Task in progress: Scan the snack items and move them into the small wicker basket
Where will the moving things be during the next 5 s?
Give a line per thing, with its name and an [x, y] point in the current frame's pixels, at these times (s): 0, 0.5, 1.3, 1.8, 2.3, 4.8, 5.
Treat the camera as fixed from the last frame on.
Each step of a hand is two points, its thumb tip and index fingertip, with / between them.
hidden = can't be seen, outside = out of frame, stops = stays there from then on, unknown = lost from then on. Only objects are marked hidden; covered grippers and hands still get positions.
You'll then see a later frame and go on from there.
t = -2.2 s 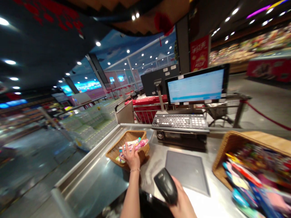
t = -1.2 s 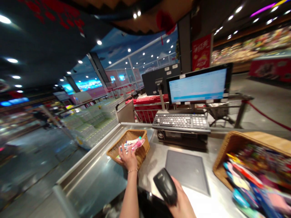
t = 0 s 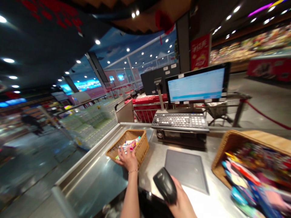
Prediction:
black barcode scanner: [165, 185] [167, 185] [173, 186] [177, 186] [180, 186] [214, 200] [213, 201]
left hand: [132, 150]/[130, 148] [140, 150]/[138, 146] [151, 150]/[150, 146] [157, 150]/[156, 146] [166, 151]/[164, 146] [205, 165]/[204, 159] [207, 166]/[207, 159]
right hand: [168, 196]/[162, 178] [168, 195]/[162, 177] [176, 198]/[170, 177] [179, 200]/[173, 176] [184, 201]/[178, 176] [212, 207]/[210, 185] [213, 209]/[208, 186]

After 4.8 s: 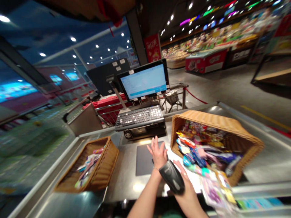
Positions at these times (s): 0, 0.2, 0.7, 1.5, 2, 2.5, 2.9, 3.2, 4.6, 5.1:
black barcode scanner: [172, 177] [171, 178] [173, 177] [178, 176] [182, 174] [183, 173] [184, 171] [183, 172] [174, 174] [171, 174]
small white and red snack box: [186, 141] [186, 141] [186, 141] [186, 141] [186, 141] [186, 141] [188, 142] [186, 142] [151, 144] [155, 158]
left hand: [165, 149]/[164, 144] [166, 149]/[166, 144] [172, 149]/[170, 143] [179, 149]/[179, 144] [180, 146]/[183, 141] [184, 143]/[186, 140] [183, 141]/[185, 140] [180, 143]/[183, 142] [149, 148]/[150, 150] [157, 166]/[151, 150]
right hand: [171, 183]/[168, 166] [172, 184]/[167, 167] [177, 182]/[170, 166] [182, 180]/[176, 167] [186, 178]/[180, 166] [188, 177]/[181, 165] [189, 177]/[182, 166] [187, 175]/[182, 163] [178, 181]/[171, 165] [173, 182]/[169, 166]

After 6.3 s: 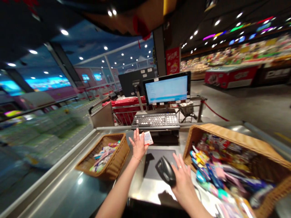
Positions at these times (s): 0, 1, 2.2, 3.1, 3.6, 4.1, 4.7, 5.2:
black barcode scanner: [166, 171] [166, 171] [165, 175] [164, 175] [163, 176] [163, 177] stops
small white and red snack box: [147, 139] [146, 139] [141, 134] [139, 134] [135, 135] [130, 137] [127, 139] [124, 140]
left hand: [148, 145]/[144, 133] [146, 145]/[142, 133] [140, 140]/[136, 129] [139, 140]/[135, 129] [134, 141]/[130, 131] [130, 143]/[126, 132] [126, 144]/[122, 134] [124, 146]/[119, 136]
right hand: [177, 180]/[167, 167] [177, 182]/[166, 167] [179, 186]/[167, 171] [176, 189]/[165, 172] [176, 188]/[165, 173] [176, 189]/[164, 171] [175, 190]/[163, 172] [175, 190]/[162, 174]

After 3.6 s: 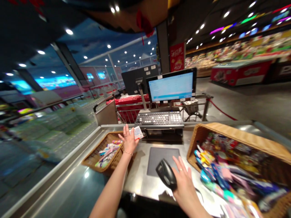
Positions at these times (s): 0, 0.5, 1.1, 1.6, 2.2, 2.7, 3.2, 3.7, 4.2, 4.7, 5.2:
black barcode scanner: [166, 174] [166, 175] [165, 175] [165, 176] [165, 177] [164, 178] [164, 178] [165, 178] [167, 178] [168, 179] [170, 179]
small white and red snack box: [138, 133] [134, 135] [130, 137] [128, 138] [122, 140] [118, 142] stops
left hand: [137, 139]/[133, 129] [133, 140]/[129, 130] [130, 142]/[126, 132] [127, 143]/[123, 133] [122, 146]/[117, 136] [118, 148]/[113, 139] [116, 148]/[109, 140] [118, 146]/[111, 137] [126, 144]/[120, 135] [130, 143]/[124, 134] [134, 144]/[129, 133]
right hand: [179, 187]/[168, 171] [180, 188]/[167, 169] [178, 189]/[166, 170] [178, 189]/[165, 172] [179, 190]/[166, 174] [177, 190]/[165, 174] [176, 190]/[165, 174] [179, 191]/[166, 175] [180, 192]/[167, 173] [182, 194]/[169, 174] [182, 194]/[170, 176]

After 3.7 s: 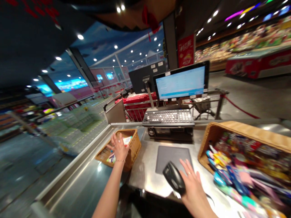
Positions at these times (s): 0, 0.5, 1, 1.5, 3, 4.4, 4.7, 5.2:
black barcode scanner: [174, 177] [176, 177] [178, 178] [179, 179] [186, 182] [205, 187] [210, 189] [213, 189]
left hand: [127, 143]/[121, 134] [135, 142]/[128, 132] [138, 141]/[133, 132] [142, 141]/[137, 131] [161, 146]/[157, 133] [193, 158]/[191, 142] [205, 163]/[204, 146] [222, 160]/[220, 156]
right hand: [189, 192]/[175, 174] [191, 193]/[177, 172] [193, 195]/[178, 174] [193, 195]/[180, 175] [196, 198]/[186, 177] [209, 198]/[204, 182] [213, 198]/[210, 183] [220, 200]/[213, 182]

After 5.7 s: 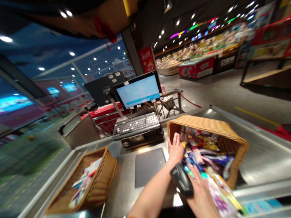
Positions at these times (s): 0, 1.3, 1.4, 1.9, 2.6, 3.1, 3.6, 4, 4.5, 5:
black barcode scanner: [182, 180] [173, 183] [172, 183] [171, 185] [163, 184] [161, 185] [161, 187] [161, 189] stops
yellow candy pack: [183, 145] [154, 164] [153, 166] [155, 166] [145, 148] [142, 147] [140, 147] [139, 147] [137, 148] [135, 149]
left hand: [181, 147]/[182, 144] [149, 164]/[152, 168] [149, 168]/[148, 169] [154, 173]/[150, 169] [146, 154]/[140, 150] [143, 153]/[136, 150] [140, 154]/[134, 150] [139, 153]/[133, 150] [138, 154]/[130, 151] [136, 154]/[129, 152]
right hand: [188, 188]/[182, 173] [177, 193]/[171, 177] [176, 194]/[170, 178] [174, 197]/[169, 179] [172, 193]/[162, 178] [173, 195]/[160, 179] [172, 199]/[160, 181] [169, 201]/[158, 181] stops

